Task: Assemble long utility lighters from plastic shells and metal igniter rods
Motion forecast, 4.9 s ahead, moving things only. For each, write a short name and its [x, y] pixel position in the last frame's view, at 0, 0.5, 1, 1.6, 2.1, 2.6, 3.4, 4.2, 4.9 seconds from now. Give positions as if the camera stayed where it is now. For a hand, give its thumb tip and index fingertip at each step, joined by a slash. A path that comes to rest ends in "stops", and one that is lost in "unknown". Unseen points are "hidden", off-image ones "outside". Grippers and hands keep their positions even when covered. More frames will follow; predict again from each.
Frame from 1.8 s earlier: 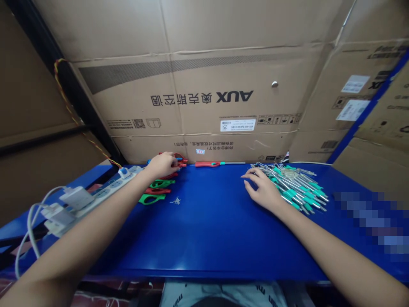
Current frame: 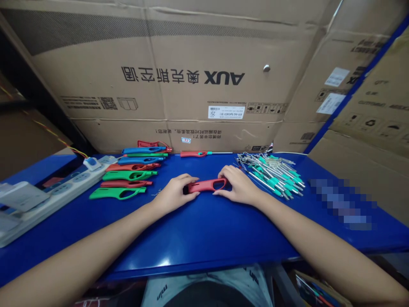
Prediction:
red plastic lighter shell half: [208, 188] [208, 186] [213, 190] [216, 192] [215, 189] [212, 193] [215, 197] [209, 194] [209, 192]
metal igniter rod with green tip and wires: hidden hidden hidden hidden hidden hidden hidden [256, 155] [218, 184]
left hand: [199, 192]/[201, 181] [199, 193]/[201, 181] [203, 192]/[203, 181] [201, 187]/[202, 182] [198, 183]/[199, 178] [197, 186]/[199, 177] [204, 202]/[211, 194] [199, 198]/[204, 194] [207, 193]/[207, 196]
right hand: [213, 195]/[220, 181] [215, 190]/[217, 177] [223, 174]/[220, 175] [227, 178]/[223, 177] [226, 176]/[226, 177] [225, 179]/[233, 189] [250, 174]/[251, 171] [250, 157]/[251, 155] [221, 186]/[218, 183]

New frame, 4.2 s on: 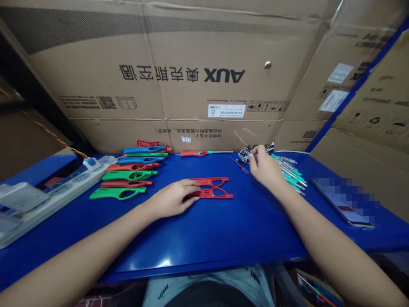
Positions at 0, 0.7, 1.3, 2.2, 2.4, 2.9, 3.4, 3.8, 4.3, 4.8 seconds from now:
red plastic lighter shell half: [210, 194] [209, 192] [207, 192] [205, 192] [203, 193] [201, 194] [201, 194] [200, 193] [208, 193] [208, 193]
metal igniter rod with green tip and wires: [257, 153] [218, 184] [216, 185] [215, 188] [214, 189] [212, 191] [210, 193] [208, 191] [224, 181] [225, 176]
left hand: [199, 197]/[205, 193] [208, 193]/[207, 196] [201, 185]/[204, 183] [206, 195]/[209, 189] [207, 198]/[209, 191] [206, 195]/[208, 192] [209, 196]/[208, 196] [210, 197]/[209, 192] [203, 192]/[205, 179] [205, 192]/[204, 174]
right hand: [251, 156]/[252, 154] [222, 185]/[218, 182] [221, 188]/[216, 184] [219, 189]/[216, 187] [218, 192]/[215, 190] [217, 195]/[209, 190] [218, 196]/[208, 192] [220, 196]/[207, 194] [229, 185]/[222, 182] [227, 180]/[222, 177]

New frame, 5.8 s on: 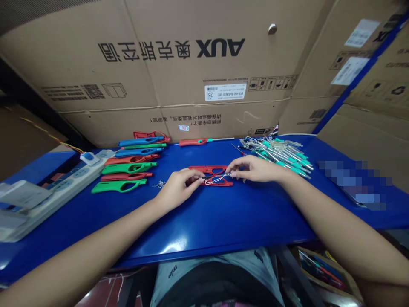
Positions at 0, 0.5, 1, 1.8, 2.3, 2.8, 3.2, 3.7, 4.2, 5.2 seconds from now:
metal igniter rod with green tip and wires: [228, 174] [229, 180] [230, 182] [227, 184] [226, 185] [226, 185] [228, 182] [228, 184] [230, 184] [231, 181]
left hand: [203, 180]/[205, 178] [205, 182]/[208, 181] [206, 184]/[209, 183] [205, 182]/[207, 183] [205, 184]/[208, 184] [205, 182]/[207, 183] [206, 184]/[208, 184] [207, 185]/[209, 186] [202, 194]/[207, 185] [208, 196]/[214, 189]
right hand: [230, 176]/[226, 175] [231, 181]/[230, 182] [233, 183]/[231, 186] [227, 191]/[222, 183] [221, 190]/[219, 187] [219, 193]/[220, 188] [220, 187]/[221, 188] [221, 193]/[220, 194] [223, 194]/[221, 195] [225, 186]/[219, 188]

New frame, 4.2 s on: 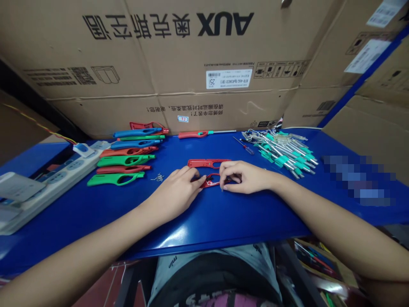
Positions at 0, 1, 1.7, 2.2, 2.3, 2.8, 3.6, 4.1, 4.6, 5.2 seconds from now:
metal igniter rod with green tip and wires: [231, 178] [233, 175] [232, 177] [234, 177] [234, 177] [235, 178] [246, 173] [248, 175] [248, 178] [247, 180]
left hand: [202, 188]/[207, 179] [209, 190]/[215, 183] [207, 190]/[220, 185] [207, 190]/[220, 185] [206, 190]/[220, 184] [205, 190]/[220, 185] [202, 187]/[215, 184] stops
right hand: [224, 189]/[222, 190] [227, 181]/[221, 182] [228, 185]/[226, 185] [228, 187]/[224, 187] [228, 185]/[225, 186] [229, 184]/[223, 187] [253, 145]/[249, 142] [265, 147]/[265, 145] [266, 155]/[266, 152] [265, 155]/[262, 151]

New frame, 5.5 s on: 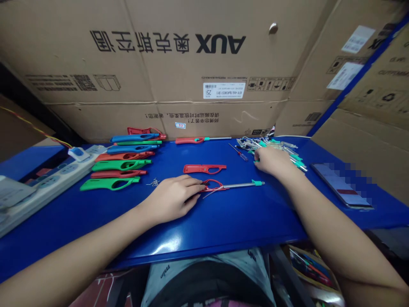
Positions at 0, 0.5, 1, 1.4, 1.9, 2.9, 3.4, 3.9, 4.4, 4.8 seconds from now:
metal igniter rod with green tip and wires: [241, 185] [241, 185] [227, 186] [238, 182] [253, 178] [251, 177] [250, 176] [228, 184] [237, 181] [239, 182]
small green plastic trigger: [255, 159] [235, 170] [217, 180] [210, 187] [206, 187] [207, 189] [207, 188] [206, 188] [209, 188] [210, 189]
right hand: [259, 163]/[256, 161] [238, 171]/[241, 167] [223, 181]/[223, 183] [217, 187]/[217, 189] [213, 189]/[213, 191] [213, 190]/[214, 192] [213, 188]/[212, 189] [219, 171]/[219, 169] [266, 148]/[262, 147] [274, 149]/[273, 147]

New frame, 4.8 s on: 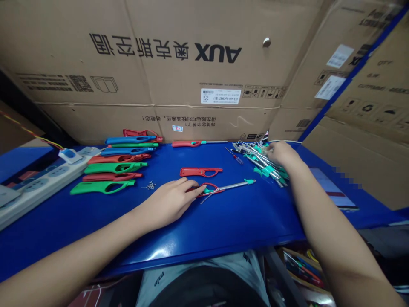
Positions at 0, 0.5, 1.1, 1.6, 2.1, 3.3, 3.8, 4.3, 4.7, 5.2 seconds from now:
metal igniter rod with green tip and wires: [235, 185] [238, 184] [255, 182] [254, 182] [250, 181] [249, 182] stops
small clear fuel tank: hidden [266, 138] [209, 180] [187, 169] [190, 176] [194, 186] [195, 185] stops
left hand: [195, 197]/[207, 188] [196, 194]/[207, 183] [206, 196]/[204, 174] [185, 168]/[188, 173] [190, 168]/[185, 183] [196, 179]/[197, 193] [198, 183]/[196, 196] [197, 183]/[196, 195] [199, 185]/[197, 196] [201, 186]/[197, 196]
right hand: [268, 153]/[267, 151] [260, 143]/[261, 142] [209, 186]/[208, 182] [208, 190]/[207, 184] [208, 191]/[209, 191] [207, 190]/[202, 190] [207, 186]/[204, 188] [207, 186]/[204, 188] [205, 186]/[205, 188] [203, 186]/[207, 190]

